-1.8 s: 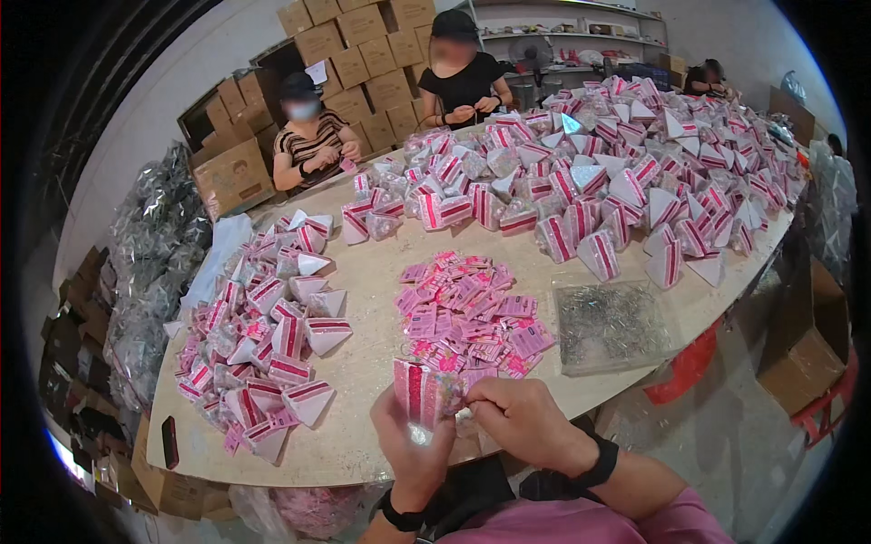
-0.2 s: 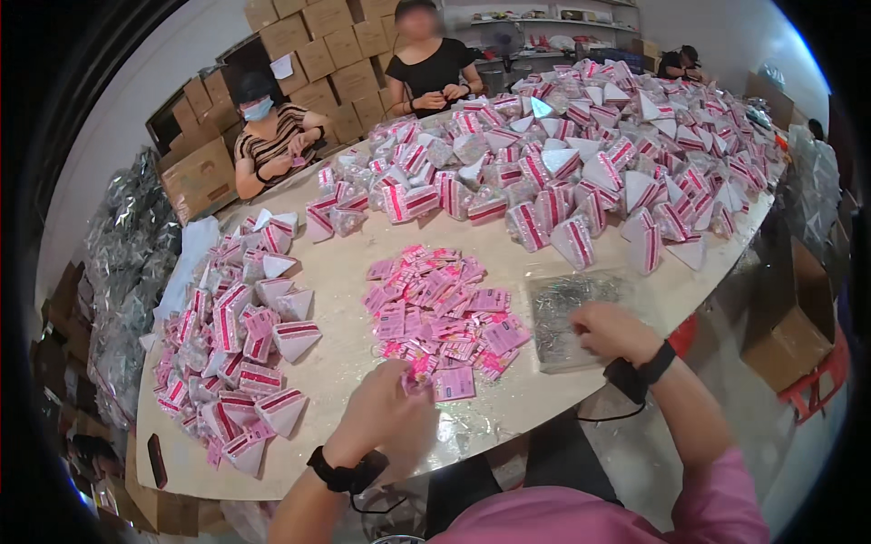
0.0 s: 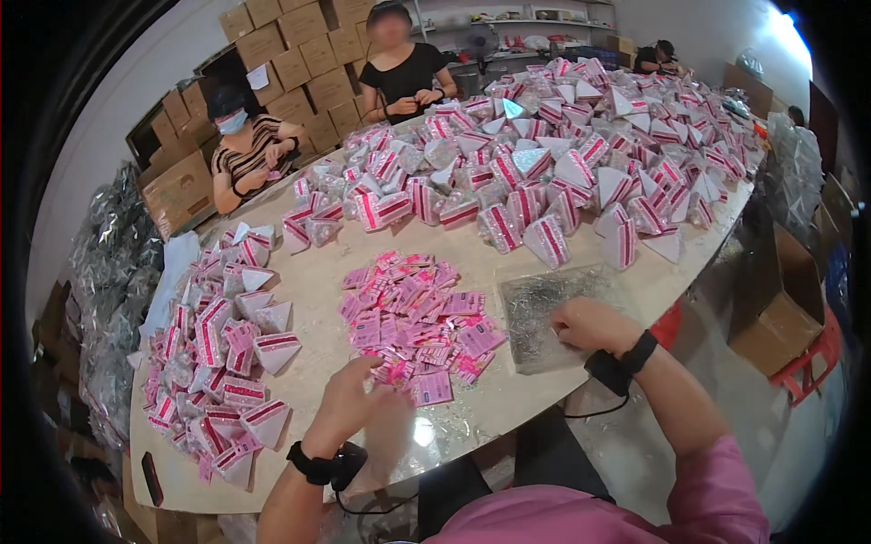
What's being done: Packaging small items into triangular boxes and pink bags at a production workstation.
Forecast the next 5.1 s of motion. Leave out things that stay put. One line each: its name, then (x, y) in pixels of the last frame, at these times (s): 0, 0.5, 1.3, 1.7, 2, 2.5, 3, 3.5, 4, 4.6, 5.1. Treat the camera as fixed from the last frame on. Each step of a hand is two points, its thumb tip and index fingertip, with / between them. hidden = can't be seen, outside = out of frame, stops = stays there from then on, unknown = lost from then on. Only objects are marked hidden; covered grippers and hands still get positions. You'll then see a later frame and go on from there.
pink paper tag: hidden hidden (375, 332) (365, 329) (363, 329) (383, 342) (426, 367) (451, 378) (449, 366) (451, 373) (447, 377)
small metal tag fastener: hidden hidden hidden hidden hidden hidden (529, 319) (456, 365) (451, 352) (444, 353) (446, 361)
left hand: (388, 388)/(379, 364) (363, 363)/(360, 346) (366, 336)/(363, 331) (358, 312)/(356, 323) (357, 308)/(353, 321) (356, 309)/(357, 317) (391, 332)/(395, 342) (416, 355)/(416, 361) (429, 354)/(434, 356) (434, 379)/(435, 377) (431, 367)/(422, 369)
right hand: (563, 332)/(562, 329) (558, 329)/(558, 323) (565, 301)/(560, 297) (565, 301)/(562, 297) (563, 304)/(560, 300) (555, 304)/(557, 310) (537, 320)/(533, 321) (477, 365)/(465, 362) (461, 354)/(461, 352) (448, 347)/(452, 344) (461, 357)/(453, 343)

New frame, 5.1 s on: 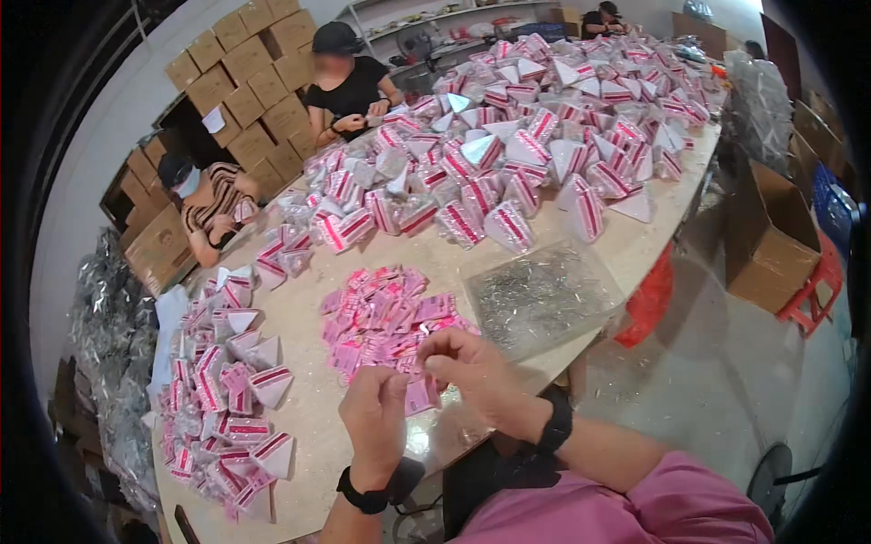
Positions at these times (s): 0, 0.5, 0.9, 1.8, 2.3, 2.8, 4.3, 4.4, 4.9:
pink-striped triangular cake-slice box: hidden hidden hidden hidden hidden hidden (348, 351) (356, 378) (354, 405)
pink paper tag: (419, 385) (447, 415) (468, 439) (475, 449) (478, 454) hidden (522, 427) (518, 437) hidden
small metal tag fastener: (415, 370) (415, 380) (422, 405) (411, 404) (428, 403) (432, 406) (462, 406) (445, 410) (386, 417)
left hand: (401, 377)/(394, 381) (404, 388)/(398, 388) (415, 425)/(412, 400) (406, 403)/(408, 415) (425, 405)/(418, 417) (427, 402)/(423, 411) (318, 354)/(348, 333) (330, 385)/(356, 361) (354, 418)/(356, 403)
right hand: (428, 363)/(419, 350) (422, 372)/(416, 380) (422, 409)/(431, 423) (421, 415)/(425, 405) (435, 422)/(436, 422) (443, 421)/(446, 411) (469, 405)/(461, 409) (456, 409)/(446, 409) (403, 425)/(391, 415)

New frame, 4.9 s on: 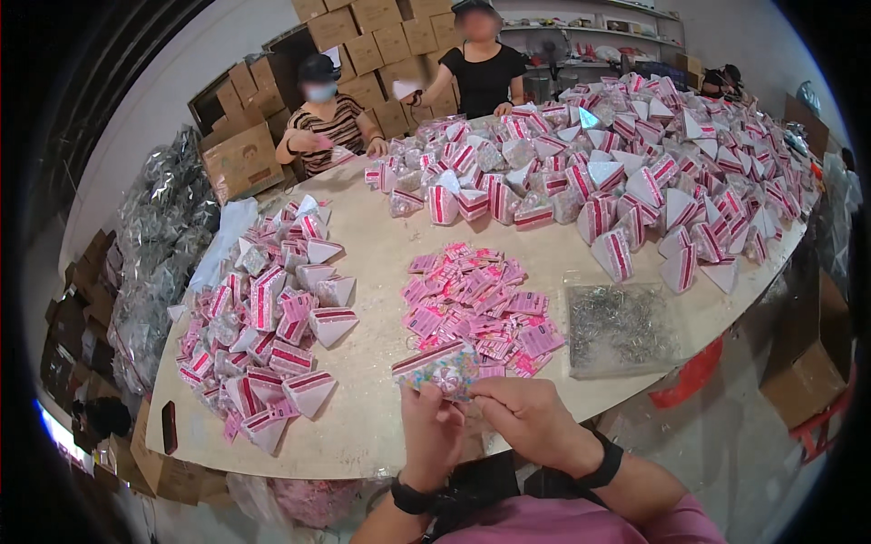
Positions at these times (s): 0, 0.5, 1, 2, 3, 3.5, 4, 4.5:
pink-striped triangular cake-slice box: (435, 370) (434, 372) (439, 372) (433, 374) (453, 377) (348, 340) hidden hidden
pink paper tag: hidden hidden hidden hidden (488, 388) (389, 367) hidden hidden
left hand: (428, 383)/(431, 369) (438, 390)/(419, 363) (451, 393)/(417, 362) (458, 390)/(409, 371) (479, 397)/(428, 369) (344, 349)/(332, 332) (386, 393)/(384, 366) (483, 412)/(486, 384)
right hand: (483, 404)/(473, 391) (483, 404)/(473, 392) (486, 405)/(479, 391) (484, 416)/(484, 406) (491, 393)/(492, 380) (478, 402)/(481, 392) (620, 344)/(616, 332) (607, 335)/(604, 331)

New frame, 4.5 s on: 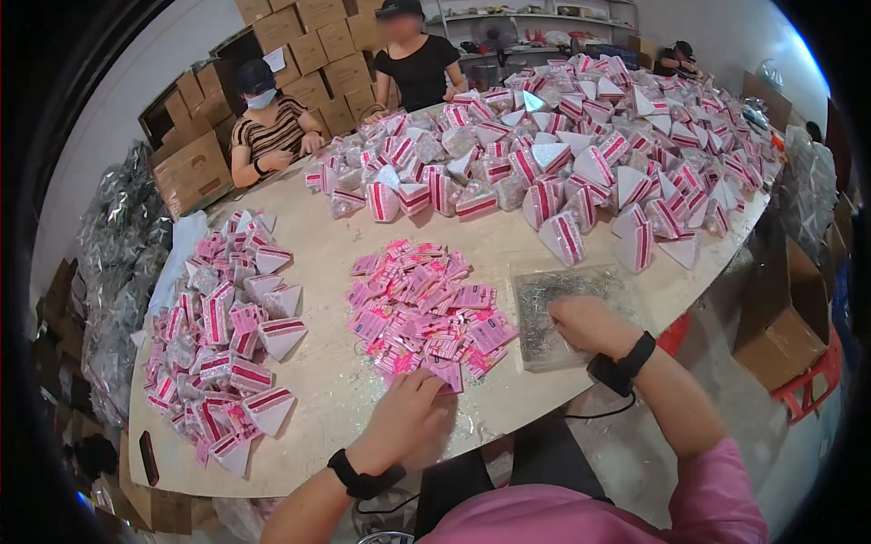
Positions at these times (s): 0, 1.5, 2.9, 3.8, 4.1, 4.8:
pink paper tag: (444, 377) (425, 373) (437, 378) (441, 379) (444, 381) (447, 389)
left hand: (440, 414)/(438, 385) (433, 388)/(418, 377) (443, 393)/(436, 379) (447, 396)/(439, 383) stops
right hand: (563, 323)/(559, 319) (563, 282)/(562, 287) (556, 317)/(554, 313) (573, 298)/(580, 299) stops

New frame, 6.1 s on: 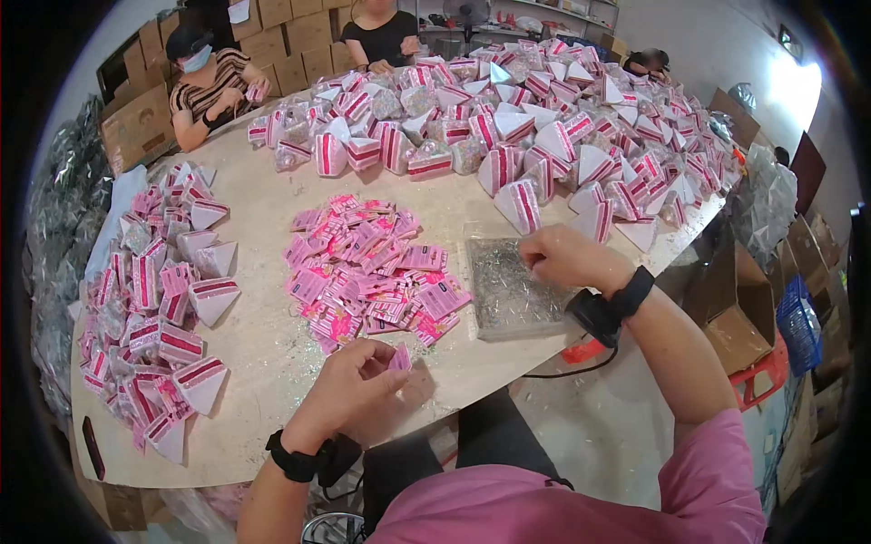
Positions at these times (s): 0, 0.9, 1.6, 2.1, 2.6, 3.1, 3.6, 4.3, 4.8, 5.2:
pink paper tag: (400, 360) (390, 351) (356, 340) (371, 342) (410, 351) (426, 361) (411, 386) (410, 379) (417, 367) (414, 348)
small metal tag fastener: hidden (537, 272) (538, 274) (467, 346) (437, 334) (404, 328) (383, 347) (390, 351) (397, 350) (420, 337)
left hand: (404, 376)/(392, 360) (392, 367)/(383, 351) (321, 323)/(352, 315) (344, 335)/(373, 317) (392, 369)/(376, 315) (399, 384)/(384, 346) (367, 346)/(359, 342) (378, 346)/(365, 351) (379, 343)/(368, 347) (373, 334)/(363, 340)
right hand: (539, 270)/(540, 262) (548, 274)/(547, 273) (543, 278)/(540, 278) (475, 342)/(475, 333) (442, 328)/(444, 326) (421, 319)/(421, 316) (406, 333)/(398, 332) (403, 344)/(396, 347) (417, 336)/(410, 338) (436, 327)/(431, 326)

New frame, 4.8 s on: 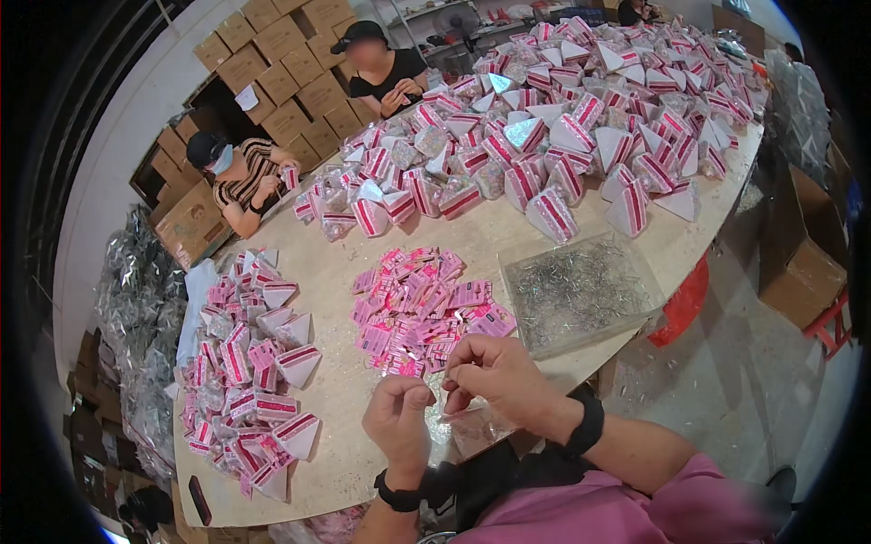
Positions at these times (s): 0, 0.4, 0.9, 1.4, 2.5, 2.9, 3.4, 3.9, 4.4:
pink paper tag: (457, 400) (455, 383) (459, 372) (472, 363) (532, 373) (521, 409) (506, 451) (495, 456) (499, 459)
small metal tag fastener: (440, 388) (459, 373) (464, 358) (481, 343) (524, 366) (489, 374) (462, 429) (450, 440) (455, 444)
left hand: (422, 384)/(417, 388) (416, 378)/(413, 383) (432, 375)/(432, 380) (450, 392)/(446, 399) (513, 364)/(509, 362) (482, 378)/(476, 378) (463, 455)/(474, 405) (441, 443)/(433, 438) (458, 463)/(456, 429)
right hand: (453, 374)/(449, 376) (471, 362)/(467, 362) (479, 346)/(475, 350) (490, 332)/(486, 334) (547, 357)/(536, 351) (498, 373)/(486, 371) (464, 439)/(467, 446) (454, 441)/(456, 448) (459, 440)/(463, 449)

